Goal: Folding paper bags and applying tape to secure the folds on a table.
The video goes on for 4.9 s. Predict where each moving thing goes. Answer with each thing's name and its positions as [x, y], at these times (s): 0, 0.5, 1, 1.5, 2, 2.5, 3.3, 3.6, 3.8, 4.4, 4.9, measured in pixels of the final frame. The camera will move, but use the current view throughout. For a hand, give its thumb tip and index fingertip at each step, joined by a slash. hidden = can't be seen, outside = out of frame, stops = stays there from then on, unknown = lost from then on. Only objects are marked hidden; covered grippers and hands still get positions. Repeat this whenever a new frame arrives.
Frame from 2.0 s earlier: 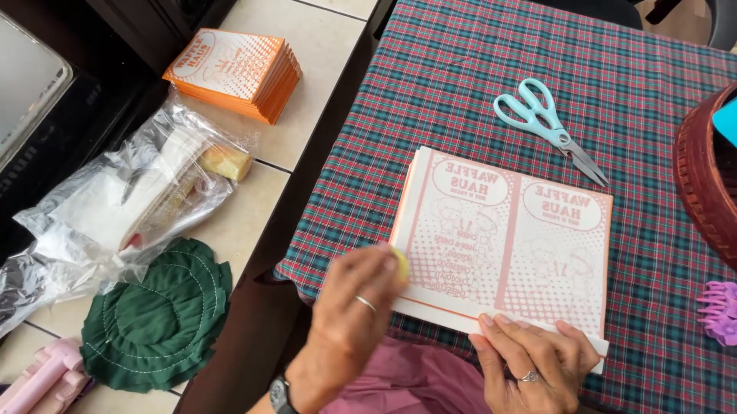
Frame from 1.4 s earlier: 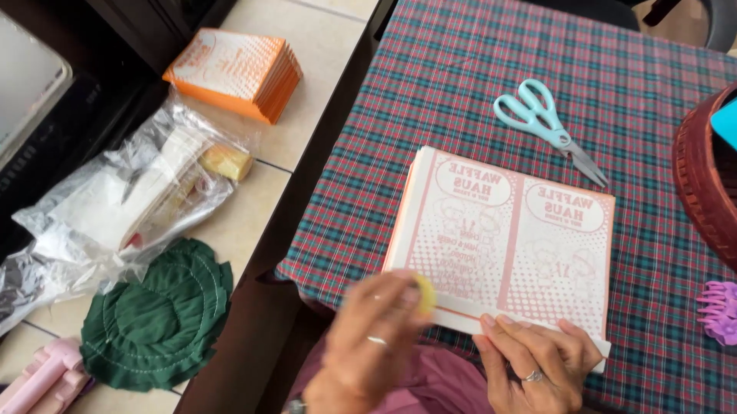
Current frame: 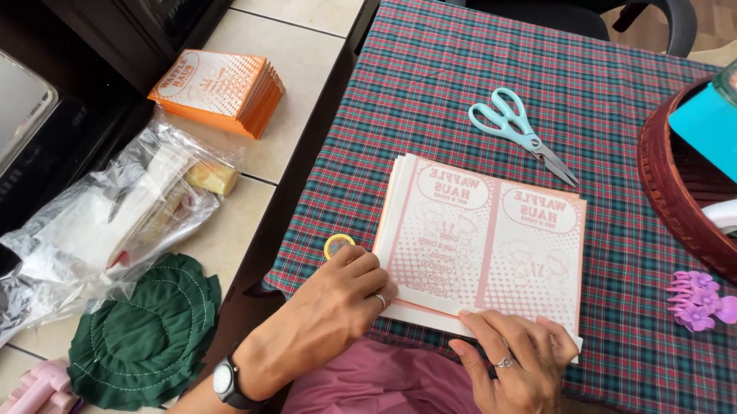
orange and white Waffle Haus paper bag: [484, 251] [490, 252] [474, 248] [474, 223] stops
left hand: [394, 294]/[382, 299] [414, 306]/[389, 325] [406, 316]/[426, 299] [486, 311]/[461, 336] [486, 318]/[483, 328] [524, 310]/[503, 307] [519, 308]/[498, 303] [517, 307]/[496, 301] [516, 306]/[493, 302] [512, 306]/[489, 300] [475, 296]/[454, 295]
right hand: [455, 339]/[462, 317] [442, 317]/[452, 299] [503, 325]/[497, 316] [538, 330]/[542, 322] [529, 327]/[535, 323] [543, 325]/[547, 322] [536, 322]/[544, 326] [536, 322]/[544, 328] [537, 322]/[549, 325] [531, 350]/[524, 335] [480, 350]/[494, 314]

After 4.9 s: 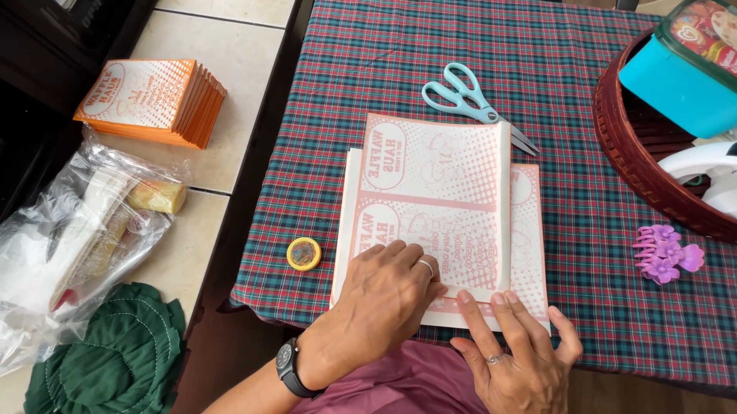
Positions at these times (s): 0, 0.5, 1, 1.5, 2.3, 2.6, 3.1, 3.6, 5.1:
small yellow tape roll: [303, 253] [303, 253] [303, 253] [303, 253] [303, 253] [304, 252] hidden hidden [454, 314]
left hand: [443, 283]/[423, 284] [378, 277]/[362, 275] [367, 276]/[352, 288] [360, 273]/[338, 276] [297, 272]/[327, 263] [319, 261]/[302, 238] [352, 304]/[367, 278] [359, 295]/[372, 267] [460, 332]/[484, 296]
right hand: [454, 336]/[464, 299] [454, 335]/[466, 295] [450, 329]/[449, 294] [457, 318]/[450, 298] [457, 317]/[443, 300] [456, 314]/[443, 298] [468, 323]/[444, 300] [482, 320]/[457, 302] [499, 339]/[484, 311]

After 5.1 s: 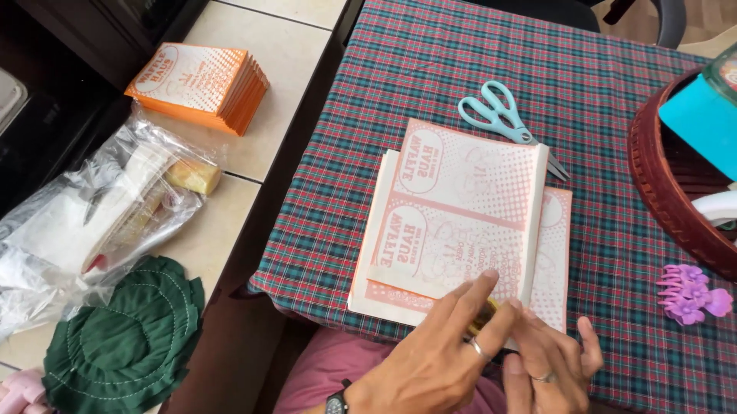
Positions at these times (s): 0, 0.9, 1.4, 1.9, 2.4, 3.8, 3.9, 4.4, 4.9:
small yellow tape roll: [484, 314] [509, 322] [619, 321] stops
orange and white Waffle Haus paper bag: [461, 215] [463, 214] [451, 230] [439, 322] [427, 372] [423, 390] [422, 393] [427, 395] outside
left hand: [482, 336]/[510, 303] [468, 330]/[450, 298] [487, 367]/[502, 341] outside [492, 398]/[489, 393] [433, 342]/[430, 337] [435, 350]/[429, 343] [437, 356]/[436, 351] outside
right hand: [517, 350]/[504, 321] [494, 322]/[508, 317] [599, 317]/[618, 316] [582, 366]/[556, 372] [490, 381]/[495, 369] outside/[487, 408] outside/[486, 412] outside/[489, 395] outside/[569, 411]

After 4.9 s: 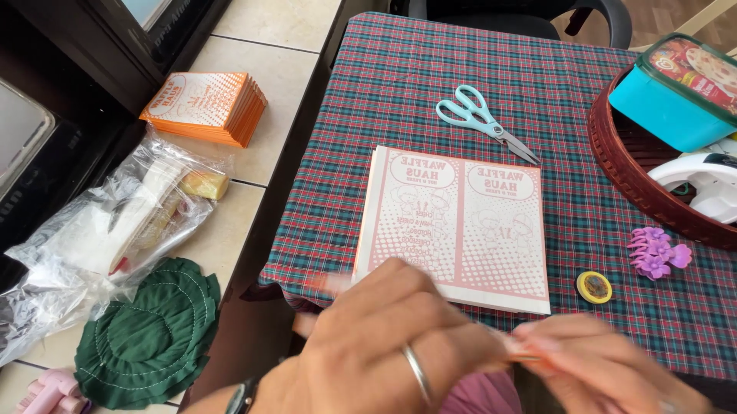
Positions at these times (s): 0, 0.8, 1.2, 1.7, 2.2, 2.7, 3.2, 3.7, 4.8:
small yellow tape roll: [594, 286] [594, 286] [594, 286] [594, 286] [594, 286] [590, 287] [598, 282] [505, 285] [495, 208]
orange and white Waffle Haus paper bag: [507, 348] [452, 221] [450, 221] [452, 220] stops
left hand: [494, 362]/[503, 353] [409, 281]/[417, 274] [418, 277]/[414, 274] [425, 268]/[417, 272] [423, 266]/[425, 261] [421, 267]/[422, 264] [426, 268]/[425, 263] [429, 266]/[418, 269] [430, 276]/[464, 270]
right hand: [529, 365]/[538, 346] [486, 292]/[478, 289] [486, 293]/[474, 286] [489, 294]/[472, 288] [492, 294]/[473, 289] [572, 275]/[576, 264] [580, 280]/[593, 264] [502, 287]/[500, 272] [476, 217]/[486, 194]

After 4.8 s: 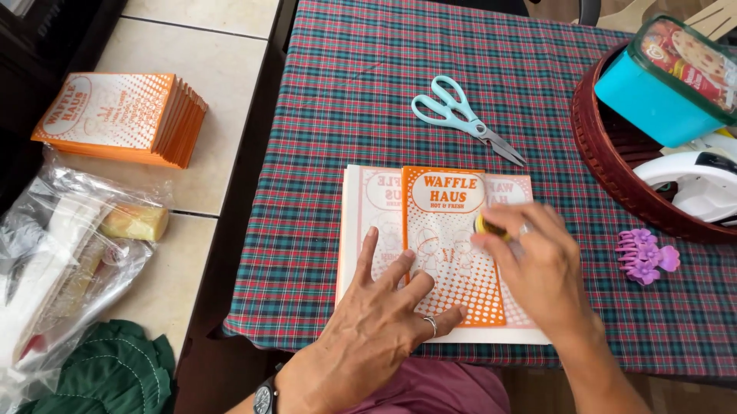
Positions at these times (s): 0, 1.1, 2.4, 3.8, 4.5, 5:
small yellow tape roll: [492, 227] [500, 313] [502, 320] [495, 183] [605, 305] [597, 285]
orange and white Waffle Haus paper bag: [450, 245] [451, 247] [457, 247] [458, 248] [454, 264] [452, 322]
left hand: [430, 320]/[468, 311] [424, 313]/[437, 284] [416, 306]/[435, 283] [431, 319]/[436, 289] [433, 367]/[439, 315] [457, 362]/[454, 374]
right hand: [474, 240]/[484, 216] [482, 329]/[491, 303] [488, 332]/[494, 310] [474, 196]/[486, 176] [595, 294]/[607, 285] [581, 273]/[599, 269]

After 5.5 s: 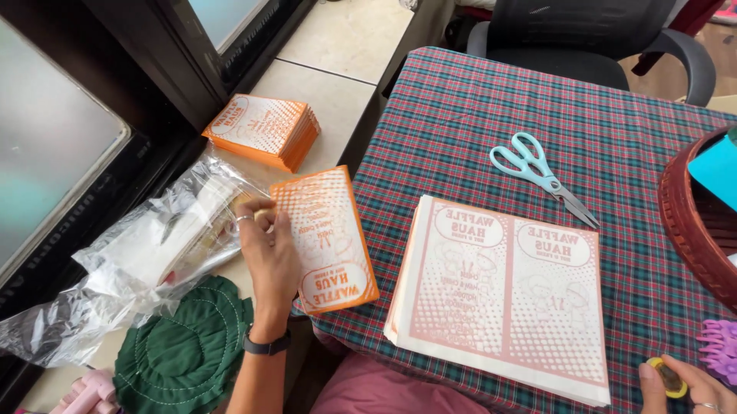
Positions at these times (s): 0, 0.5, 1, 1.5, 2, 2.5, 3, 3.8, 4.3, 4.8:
left hand: [280, 213]/[274, 209] [291, 250]/[285, 243] [314, 249]/[301, 239] [404, 355]/[394, 295] [409, 348]/[401, 308] [411, 347]/[405, 321] [410, 350]/[394, 298] [406, 356]/[397, 305] [409, 347]/[400, 325] [408, 348]/[400, 324]
right hand: [649, 359]/[670, 360] [650, 357]/[672, 357] [644, 364]/[669, 362] [568, 407]/[606, 371] [573, 396]/[594, 379] [580, 396]/[587, 377] [580, 365]/[610, 316] [529, 279]/[547, 225] [568, 395]/[588, 361] [566, 399]/[584, 366]

